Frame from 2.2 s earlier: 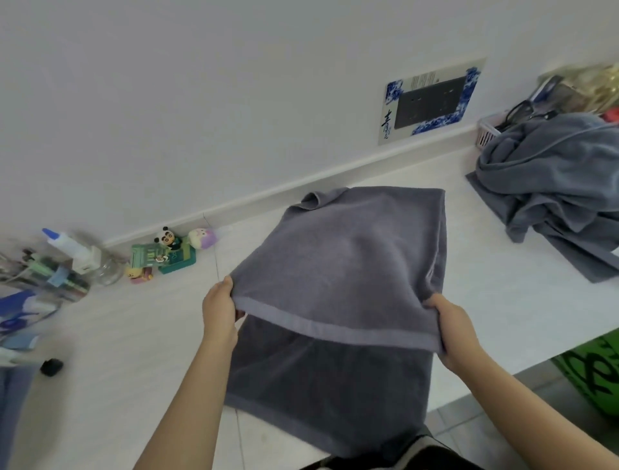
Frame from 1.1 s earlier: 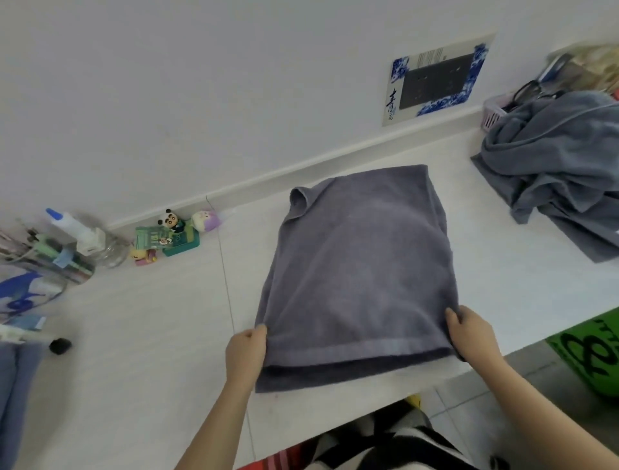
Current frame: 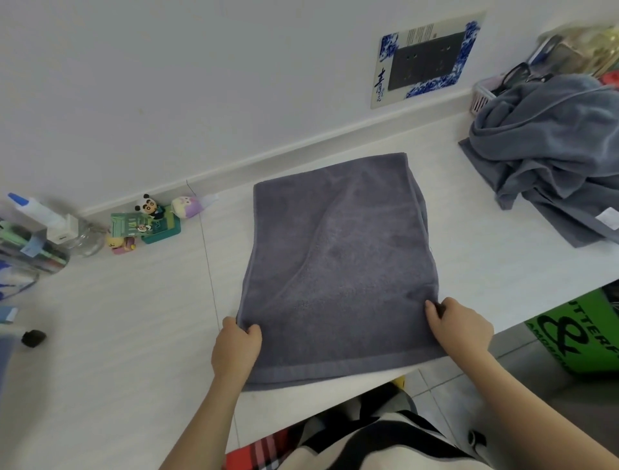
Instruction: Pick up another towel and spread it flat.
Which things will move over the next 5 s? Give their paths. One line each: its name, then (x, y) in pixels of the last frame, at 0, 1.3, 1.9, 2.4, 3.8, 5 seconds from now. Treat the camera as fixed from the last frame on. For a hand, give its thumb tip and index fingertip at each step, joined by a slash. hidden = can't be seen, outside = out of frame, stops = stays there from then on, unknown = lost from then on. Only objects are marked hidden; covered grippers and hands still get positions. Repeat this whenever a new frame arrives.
gray towel: (339, 271) (341, 282) (329, 251) (330, 240) (326, 246) (334, 275)
left hand: (249, 323)/(243, 327) (253, 229)/(255, 240) (253, 200)/(251, 209) (247, 187)/(254, 190) (242, 186)/(232, 188) (294, 308)/(274, 284)
right hand: (431, 297)/(445, 318) (402, 214)/(409, 217) (369, 152)/(371, 166) (362, 139)/(363, 154) (367, 149)/(376, 156) (403, 269)/(423, 254)

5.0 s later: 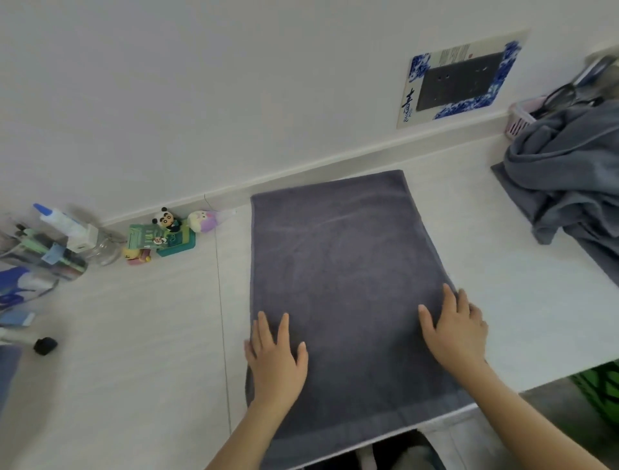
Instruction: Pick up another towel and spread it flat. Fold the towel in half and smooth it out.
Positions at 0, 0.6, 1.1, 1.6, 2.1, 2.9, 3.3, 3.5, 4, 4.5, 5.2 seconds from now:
gray towel: (348, 305) (361, 327) (381, 361) (365, 310) (353, 299) (352, 309) (354, 309) (355, 305) (355, 305) (355, 305) (349, 301)
left hand: (303, 339)/(283, 310) (263, 394)/(258, 405) (270, 462)/(279, 446) (258, 333)/(268, 328) (262, 303)/(264, 313) (257, 335)/(258, 348) (261, 341)/(253, 330) (335, 340)/(331, 314) (288, 332)/(277, 305) (314, 392)/(321, 385) (316, 358)/(315, 359)
right hand: (424, 305)/(447, 289) (486, 349)/(495, 349) (511, 400)/(499, 406) (468, 292)/(463, 293) (438, 291)/(457, 288) (456, 310)/(465, 316) (463, 315)/(467, 311) (402, 325)/(404, 302) (429, 321)/(433, 293) (394, 387)/(394, 372) (395, 359)/(404, 365)

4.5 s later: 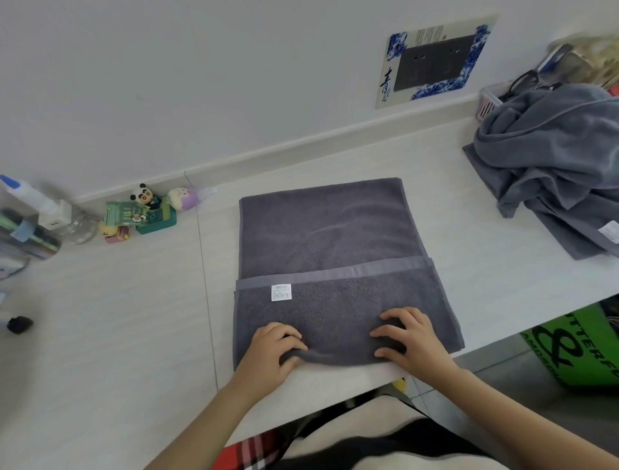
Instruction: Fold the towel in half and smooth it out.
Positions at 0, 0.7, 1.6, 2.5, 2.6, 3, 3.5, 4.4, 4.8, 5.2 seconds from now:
gray towel: (337, 273) (332, 267) (317, 257) (317, 238) (317, 238) (317, 238) (308, 249) (380, 239) (376, 234) (384, 242)
left hand: (299, 355)/(305, 349) (300, 322)/(299, 323) (280, 229)/(272, 230) (314, 236)/(310, 221) (314, 245)/(308, 225) (264, 241)/(250, 229) (258, 231)/(253, 246) (393, 196)/(359, 187) (404, 211)/(393, 212) (379, 234)/(358, 222)
right hand: (373, 345)/(373, 333) (373, 321)/(382, 325) (333, 220)/(341, 221) (330, 218)/(331, 216) (323, 232)/(321, 223) (346, 214)/(348, 202) (315, 225)/(313, 215) (426, 204)/(399, 222) (421, 204)/(399, 224) (403, 230)/(400, 214)

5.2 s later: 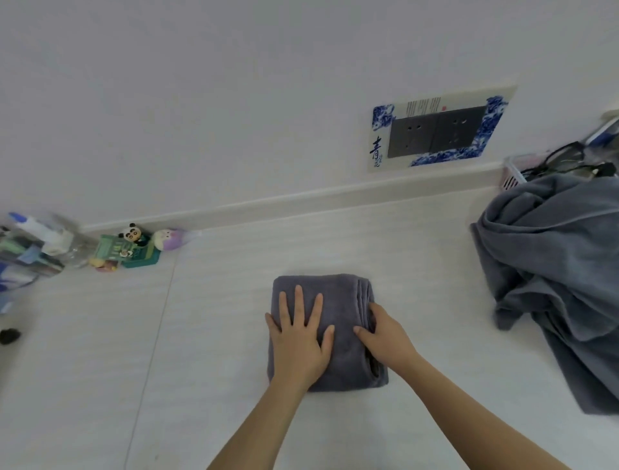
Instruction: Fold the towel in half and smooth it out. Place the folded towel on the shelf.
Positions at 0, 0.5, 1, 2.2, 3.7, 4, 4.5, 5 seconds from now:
gray towel: (334, 331) (335, 321) (325, 325) outside outside outside outside outside
left hand: (328, 323)/(315, 300) (336, 317)/(318, 291) (306, 317)/(274, 299) outside outside outside outside outside
right hand: (355, 324)/(362, 301) (353, 318)/(354, 296) (348, 315)/(370, 287) outside outside outside outside outside

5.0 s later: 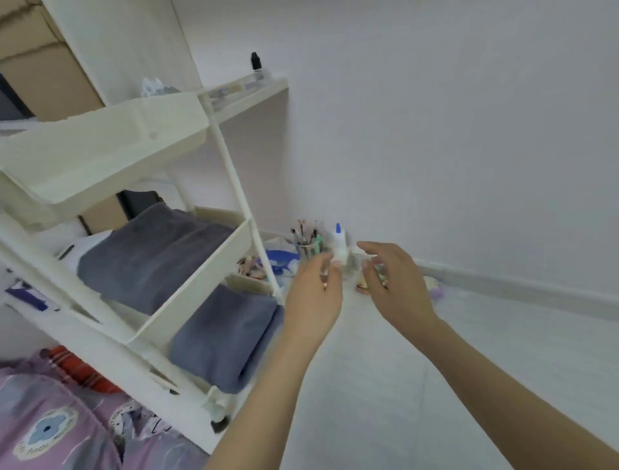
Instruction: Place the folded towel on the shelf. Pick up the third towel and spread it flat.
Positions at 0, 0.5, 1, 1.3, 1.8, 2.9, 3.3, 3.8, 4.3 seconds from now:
gray towel: outside outside outside outside outside outside outside (540, 425) (501, 432)
left hand: (333, 260)/(338, 253) outside outside outside outside outside outside (527, 356)/(538, 366) (442, 356)/(451, 368)
right hand: (364, 261)/(355, 246) outside unknown

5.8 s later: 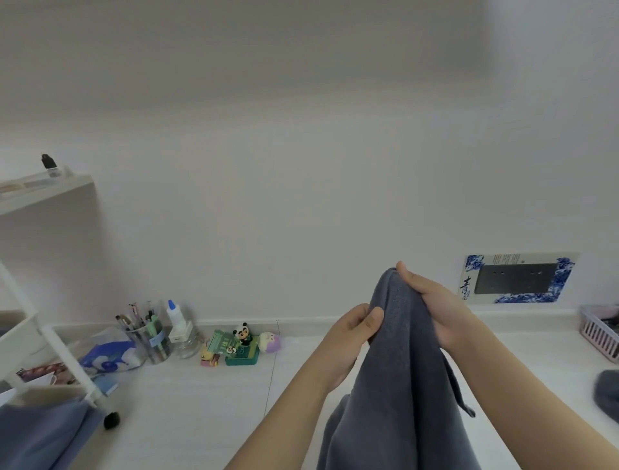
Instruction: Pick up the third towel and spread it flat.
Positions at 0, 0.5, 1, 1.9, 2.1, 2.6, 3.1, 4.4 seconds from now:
gray towel: (404, 388) (373, 397) (365, 403) (306, 299) (309, 307) (336, 375) (337, 415) (343, 448)
left hand: (385, 304)/(389, 318) (342, 301)/(345, 294) (299, 316)/(314, 345) (201, 218)/(210, 246) (182, 230)/(185, 267) (191, 320)/(196, 360) (230, 366)/(229, 413) (425, 401)/(433, 413)
right hand: (394, 262)/(378, 291) (366, 274)/(354, 295) (363, 265)/(340, 292) (427, 181)/(407, 200) (424, 207)/(411, 225) (403, 284)/(404, 307) (417, 380)/(436, 408) (490, 465)/outside

